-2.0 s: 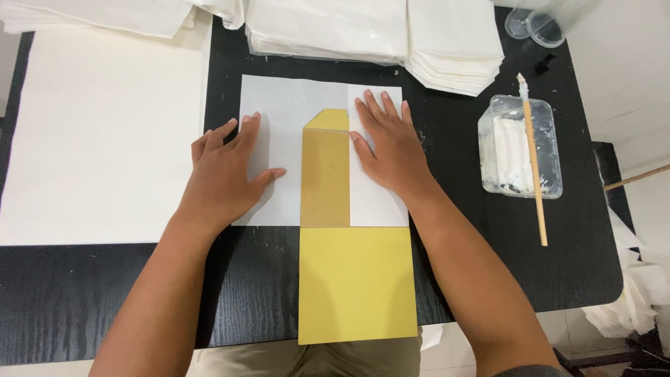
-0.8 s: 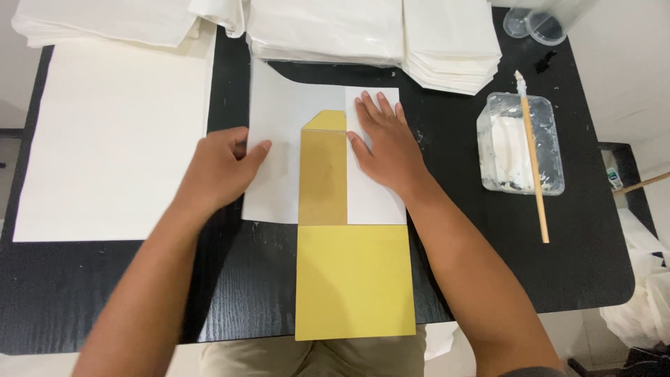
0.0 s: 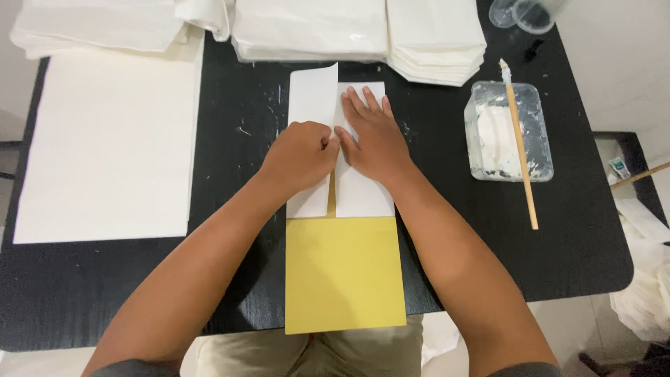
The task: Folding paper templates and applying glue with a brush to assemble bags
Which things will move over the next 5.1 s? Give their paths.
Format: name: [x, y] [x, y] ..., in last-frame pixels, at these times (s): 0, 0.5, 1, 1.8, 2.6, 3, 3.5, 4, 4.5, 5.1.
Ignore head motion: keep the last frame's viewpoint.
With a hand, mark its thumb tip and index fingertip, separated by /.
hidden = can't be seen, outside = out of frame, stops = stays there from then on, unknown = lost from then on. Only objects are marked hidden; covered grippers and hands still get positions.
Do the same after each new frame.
white paper sheet with folded flaps: [339, 147] [340, 149] [338, 145] [336, 144] [335, 147] [327, 146] [333, 147] [376, 163] [384, 164] [391, 162]
yellow cardboard template: [341, 223] [341, 223] [341, 223] [341, 223] [341, 223] [341, 223] [338, 225] [382, 240] [392, 243] [382, 236]
left hand: [333, 142]/[323, 159] [340, 151]/[332, 165] [344, 175]/[335, 154] [347, 170]/[343, 131] [346, 174]/[339, 142] [344, 176]/[340, 136] [344, 187]/[344, 143] [390, 202]/[388, 156] [396, 197]/[393, 158] [369, 151]/[354, 107]
right hand: [337, 129]/[343, 99] [344, 130]/[342, 96] [352, 122]/[351, 88] [339, 123]/[338, 92] [265, 125]/[280, 97] [266, 134]/[256, 102] [373, 289]/[375, 252] [416, 310]/[423, 276] [384, 271]/[393, 228] [382, 270]/[387, 228]

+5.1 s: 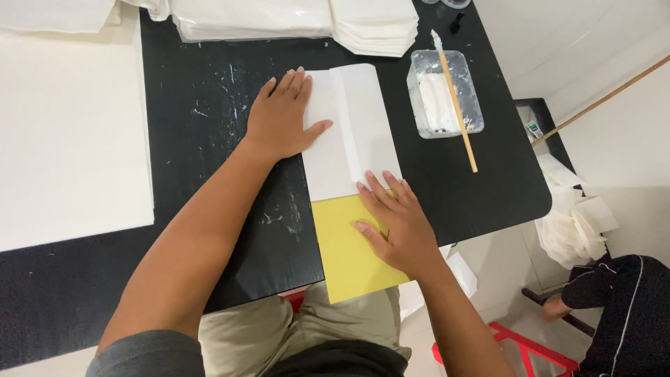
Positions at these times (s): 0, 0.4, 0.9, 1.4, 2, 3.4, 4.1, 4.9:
white paper sheet with folded flaps: [350, 131] [341, 123] [337, 124] [336, 123] [336, 123] [335, 117] [323, 121] [311, 119]
yellow cardboard template: [359, 199] [359, 199] [359, 199] [359, 199] [359, 199] [359, 199] [359, 199] [348, 186]
left hand: [328, 122]/[309, 82] [328, 173]/[315, 133] [326, 122]/[310, 94] [339, 180]/[310, 138] [317, 168]/[291, 114] [320, 184]/[320, 182] [322, 212]/[317, 177] [349, 184]/[352, 155]
right hand: [356, 225]/[355, 188] [349, 215]/[350, 182] [350, 212]/[350, 182] [353, 211]/[351, 183] [354, 207]/[361, 170] [352, 208]/[351, 181] [352, 205]/[347, 176] [445, 179]/[432, 165]

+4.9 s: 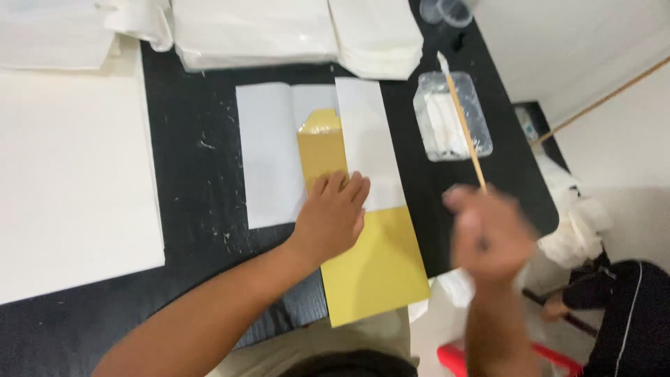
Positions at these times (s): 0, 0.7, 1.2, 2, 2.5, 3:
wooden-handled glue brush: [464, 124] [464, 124] [460, 123] [568, 94] [561, 100] [546, 96]
right hand: [466, 218]/[451, 202] [489, 94]/[463, 80] [491, 116]/[451, 105] [544, 90]/[535, 88] [514, 93]/[518, 84] [502, 94]/[504, 84]

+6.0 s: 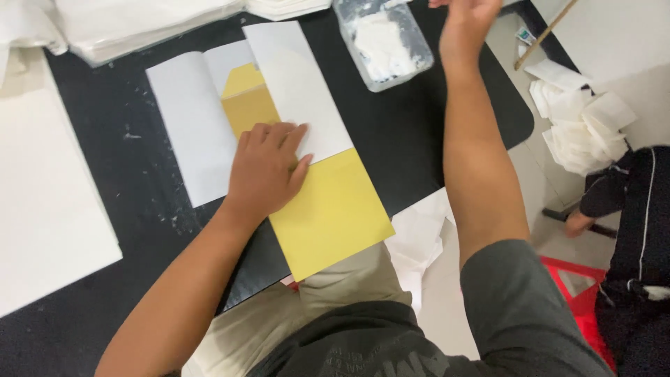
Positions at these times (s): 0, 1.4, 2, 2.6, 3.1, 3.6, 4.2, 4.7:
wooden-handled glue brush: [403, 2] [231, 84] [239, 106] [236, 108] [236, 98] [234, 90] [233, 93] [230, 80]
left hand: [308, 157]/[303, 130] [277, 155]/[278, 152] [283, 158]/[282, 151] [284, 162]/[284, 162] [295, 159]/[291, 155] [301, 160]/[291, 156] [305, 160]/[295, 156] [301, 160]/[287, 150]
right hand: outside [194, 138]/[193, 119] [199, 159]/[193, 138] [198, 167]/[190, 151] [198, 159]/[190, 144] [198, 152]/[189, 136] [203, 163]/[192, 148] [201, 146]/[195, 131]

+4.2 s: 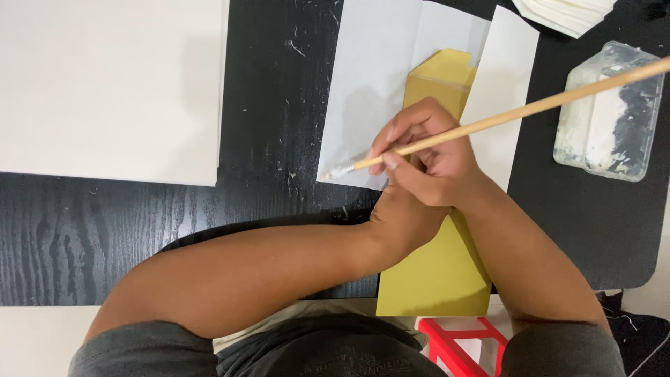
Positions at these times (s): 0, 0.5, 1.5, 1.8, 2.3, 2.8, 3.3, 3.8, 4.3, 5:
wooden-handled glue brush: [502, 117] [509, 99] [476, 9] [433, 30] [444, 32] [424, 34] [434, 31] [421, 37] [433, 32] [449, 45]
left hand: [449, 192]/[436, 178] [442, 186]/[436, 168] [433, 180]/[450, 155] [418, 185]/[434, 163] [415, 189]/[425, 175] [414, 189]/[423, 182] [422, 184]/[441, 159] [414, 187]/[425, 176] [418, 185]/[432, 168] [455, 199]/[459, 157]
right hand: [385, 155]/[392, 135] [396, 135]/[405, 116] [401, 39]/outside [359, 91]/outside [359, 88]/[376, 15] [354, 96]/[358, 38] [373, 65]/[387, 12] [357, 93]/[358, 51] [364, 74]/[371, 43] [385, 109]/[380, 63]

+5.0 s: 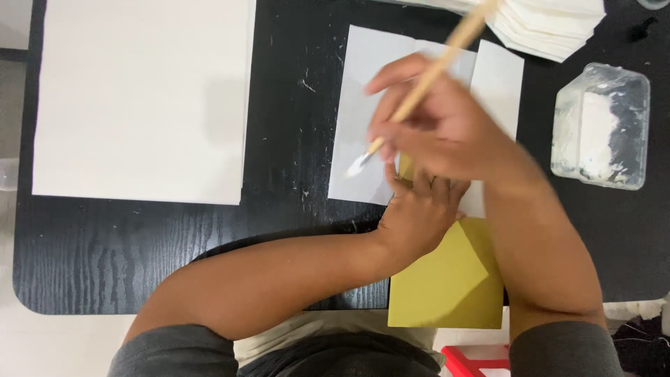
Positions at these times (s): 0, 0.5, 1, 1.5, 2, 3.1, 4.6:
wooden-handled glue brush: [429, 76] outside outside outside [433, 30] [441, 50] [426, 71]
left hand: [459, 212]/[458, 172] [452, 213]/[463, 174] [455, 211]/[466, 173] [455, 211]/[465, 173] [453, 209]/[463, 171] [419, 197]/[438, 176] [423, 201]/[443, 175]
right hand: [381, 129]/[374, 93] outside outside/[662, 113] outside [473, 16]/[454, 30] [394, 60]/[396, 44] [375, 100]/[375, 94]

